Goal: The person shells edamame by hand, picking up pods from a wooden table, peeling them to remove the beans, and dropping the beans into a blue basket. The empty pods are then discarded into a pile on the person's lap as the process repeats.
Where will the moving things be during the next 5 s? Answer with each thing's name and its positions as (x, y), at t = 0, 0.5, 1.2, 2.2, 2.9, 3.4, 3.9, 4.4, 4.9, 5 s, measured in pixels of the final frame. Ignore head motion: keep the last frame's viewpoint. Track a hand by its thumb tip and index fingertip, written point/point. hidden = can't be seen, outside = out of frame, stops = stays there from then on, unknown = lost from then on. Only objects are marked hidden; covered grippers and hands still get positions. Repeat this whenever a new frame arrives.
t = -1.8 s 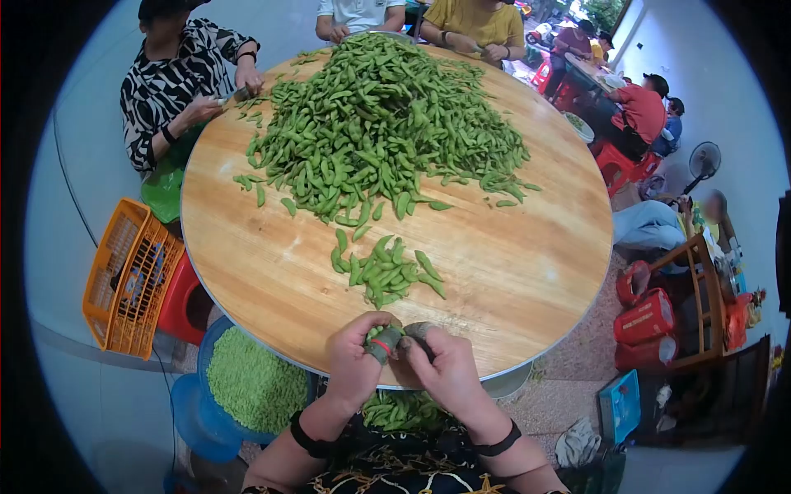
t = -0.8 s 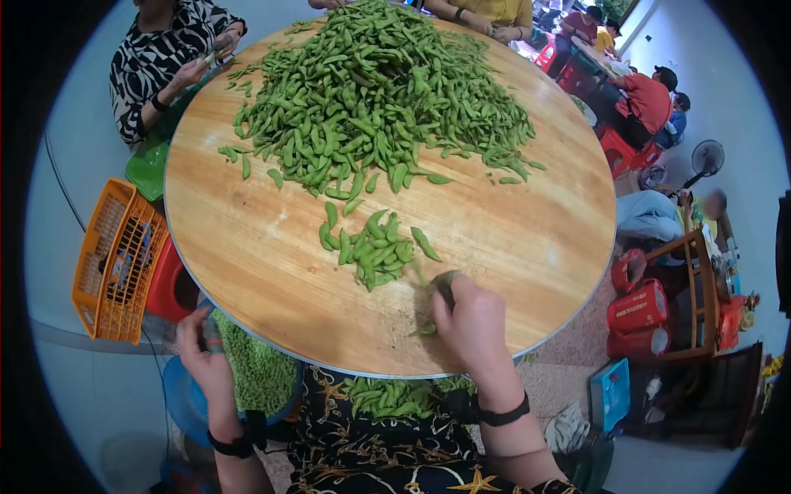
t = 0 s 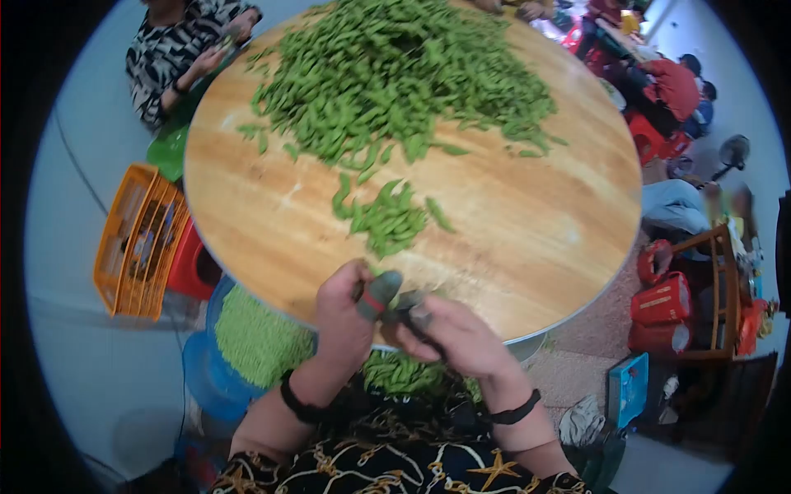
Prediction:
green edamame pod: (381, 279) (395, 287) (407, 316) hidden hidden hidden hidden hidden hidden hidden
green edamame pod: hidden hidden hidden hidden (399, 295) (392, 304) (390, 294) (394, 293) (392, 321) (381, 366)
left hand: (386, 279)/(372, 291) (417, 308)/(406, 308) (402, 327)/(407, 278) (352, 282)/(370, 260) (394, 293)/(399, 284) (409, 324)/(409, 311) (398, 315)/(398, 286) (384, 312)/(394, 278) (389, 323)/(401, 294) (360, 286)/(359, 262)
right hand: (414, 311)/(410, 337) (413, 310)/(408, 323) (420, 291)/(410, 288) (415, 250)/(426, 239) (426, 310)/(419, 331) (414, 315)/(410, 328) (410, 301)/(412, 294) (412, 303)/(405, 304) (414, 306)/(403, 308) (382, 348)/(373, 336)

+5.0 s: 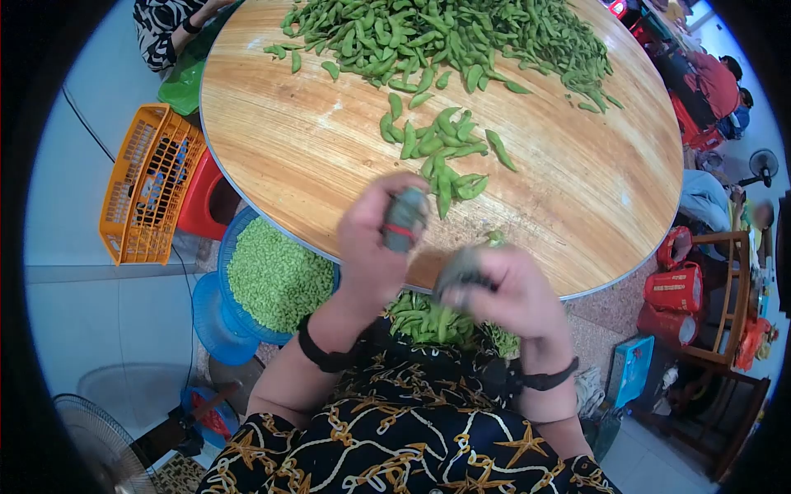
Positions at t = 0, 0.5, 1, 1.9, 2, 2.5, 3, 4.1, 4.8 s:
green edamame pod: hidden (477, 210) (461, 234) (472, 254) (463, 230) (491, 221) (497, 224) (519, 315) hidden
handful of shelled beans: hidden (434, 235) (437, 238) (441, 243) (442, 243) (453, 245) (454, 249) hidden (380, 215)
left hand: (419, 217)/(421, 189) (464, 247)/(472, 210) (459, 227)/(470, 228) (481, 260)/(484, 254) (488, 247)/(481, 231) (481, 247)/(485, 212) (488, 244)/(502, 201) (428, 246)/(428, 232) (409, 210)/(415, 180)
right hand: (445, 293)/(434, 278) (489, 219)/(495, 217) (502, 252)/(477, 277) (491, 261)/(478, 277) (489, 252)/(481, 262) (492, 237)/(493, 228) (503, 221)/(492, 237) (516, 286)/(519, 290) (456, 201)/(459, 183)

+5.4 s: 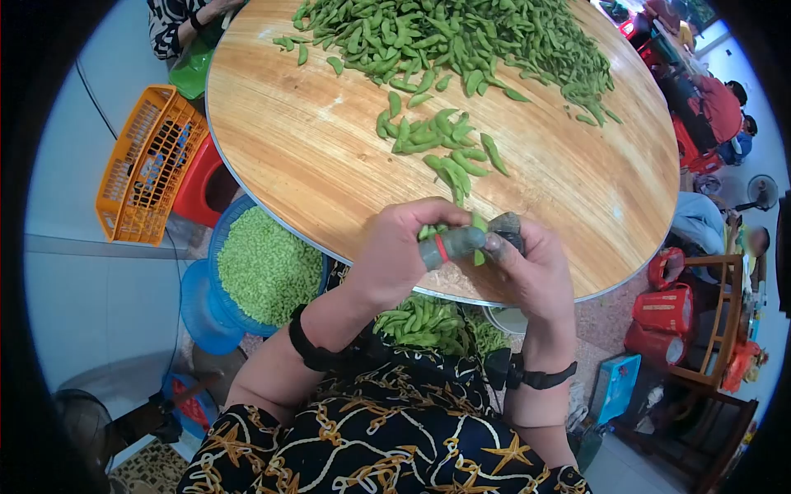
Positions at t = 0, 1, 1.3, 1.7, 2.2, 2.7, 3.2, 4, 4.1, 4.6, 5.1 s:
green edamame pod: (478, 240) (462, 227) (466, 237) (467, 268) (418, 297) hidden hidden hidden hidden hidden hidden
green edamame pod: hidden hidden hidden (456, 196) (456, 196) (462, 195) (444, 210) (454, 218) (456, 224) (465, 232) (458, 233)
handful of shelled beans: (430, 231) (438, 239) (427, 241) hidden hidden hidden (413, 224) (431, 229) (433, 232) (438, 245) (413, 245)
left hand: (466, 241)/(473, 226) (478, 249)/(473, 234) (463, 249)/(470, 216) (431, 274)/(480, 243) (420, 220)/(434, 205) (434, 221)/(444, 212) (451, 235)/(441, 219) (459, 246)/(470, 222) (457, 246)/(468, 216) (452, 257)/(458, 193) (437, 262)/(457, 209)
right hand: (490, 236)/(485, 247) (484, 253)/(474, 260) (485, 245)/(477, 240) (480, 238)/(469, 247) (428, 280)/(429, 274) (470, 216)/(474, 219) (474, 248)/(463, 271) (475, 250)/(466, 255) (489, 237)/(479, 240) (473, 234)/(471, 226) (447, 238)/(447, 229)

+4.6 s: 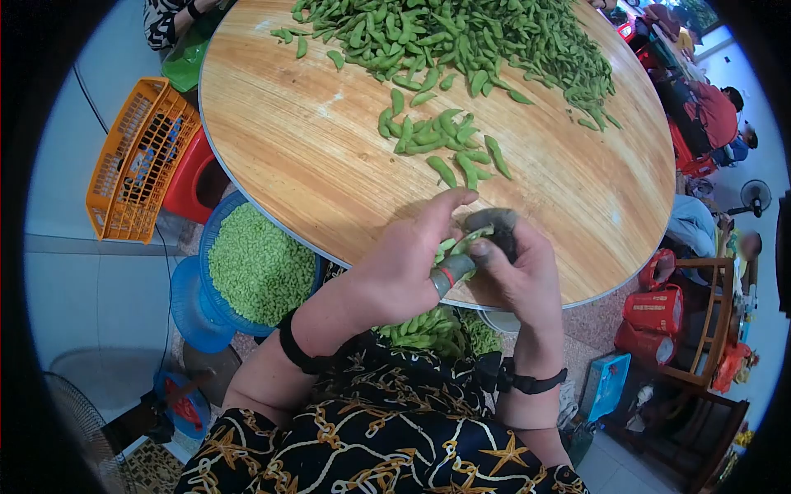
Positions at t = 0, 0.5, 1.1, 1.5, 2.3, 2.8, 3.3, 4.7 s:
green edamame pod: (442, 170) (442, 170) (445, 171) (436, 208) (456, 241) (451, 246) (449, 254) (432, 218)
handful of shelled beans: (442, 251) (420, 252) hidden hidden (419, 222) hidden hidden (405, 225)
left hand: (457, 263)/(464, 198) (443, 270)/(466, 217) (395, 201)/(396, 193) (431, 238)/(457, 205) (457, 217)/(453, 219) (453, 226)/(456, 220) (448, 227)/(460, 228) (444, 234)/(457, 212)
right hand: (480, 241)/(477, 233) (454, 245)/(455, 236) (447, 196)/(467, 180) (449, 234)/(468, 231) (491, 247)/(477, 272) (484, 244)/(471, 270) (474, 243)/(453, 260) (465, 242)/(453, 252)

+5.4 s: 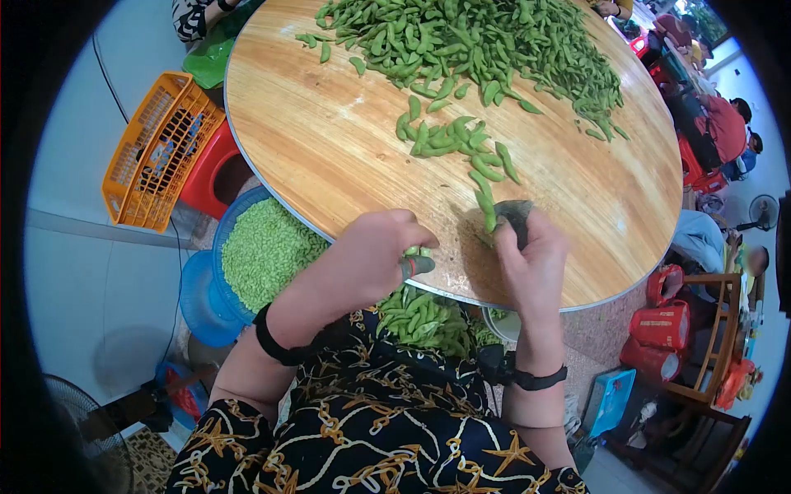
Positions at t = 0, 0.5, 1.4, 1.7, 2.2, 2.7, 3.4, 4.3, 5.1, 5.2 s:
green edamame pod: (487, 210) (457, 240) (449, 243) (438, 240) (445, 269) (445, 269) hidden hidden hidden hidden
green edamame pod: (482, 184) (482, 184) (482, 184) (482, 184) (465, 213) (463, 218) (472, 220) (478, 250) hidden hidden
green edamame pod: hidden (486, 169) (486, 169) (486, 169) (486, 169) (486, 169) (486, 169) (486, 169) (478, 182) (466, 190)
handful of shelled beans: (417, 253) (418, 213) (414, 234) (407, 228) (415, 221) (423, 214) (449, 228) hidden hidden hidden
left hand: (426, 258)/(429, 240) (447, 219)/(452, 210) (439, 241)/(454, 231) (429, 243)/(447, 238) (443, 245)/(451, 228) (456, 215)/(454, 220) (487, 245)/(477, 229) (456, 255)/(483, 211) (224, 219)/(224, 201) (248, 204)/(243, 183)
right hand: (500, 222)/(499, 219) (470, 243)/(475, 241) (455, 259)/(459, 268) (440, 258)/(447, 258) (484, 236)/(496, 239) (493, 243)/(468, 260) (489, 241)/(483, 252) (487, 230)/(479, 234) (491, 198)/(503, 197) (485, 204)/(498, 199)

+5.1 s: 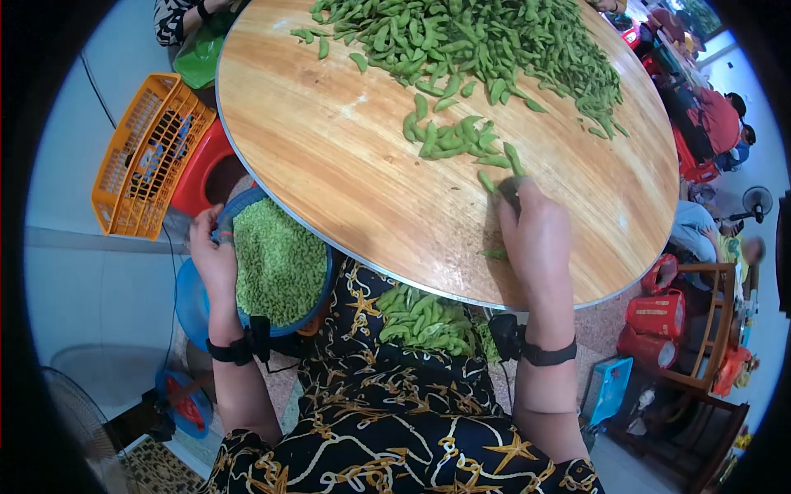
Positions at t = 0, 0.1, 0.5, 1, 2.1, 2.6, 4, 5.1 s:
green edamame pod: (488, 184) (477, 192) (475, 255) (480, 228) (505, 219) (482, 243) hidden hidden
left hand: (221, 227)/(220, 208) (249, 212)/(243, 190) (469, 279)/(486, 238) (476, 232)/(480, 228) (505, 220)/(521, 165) (470, 226)/(483, 217) (466, 262)/(479, 256) (513, 232)/(517, 203)
right hand: (502, 201)/(515, 199) (498, 208)/(510, 202) (487, 250)/(478, 256) (513, 252)/(488, 267) (522, 203)/(513, 208) (503, 204)/(493, 203) (498, 277)/(513, 272) (530, 237)/(520, 241)

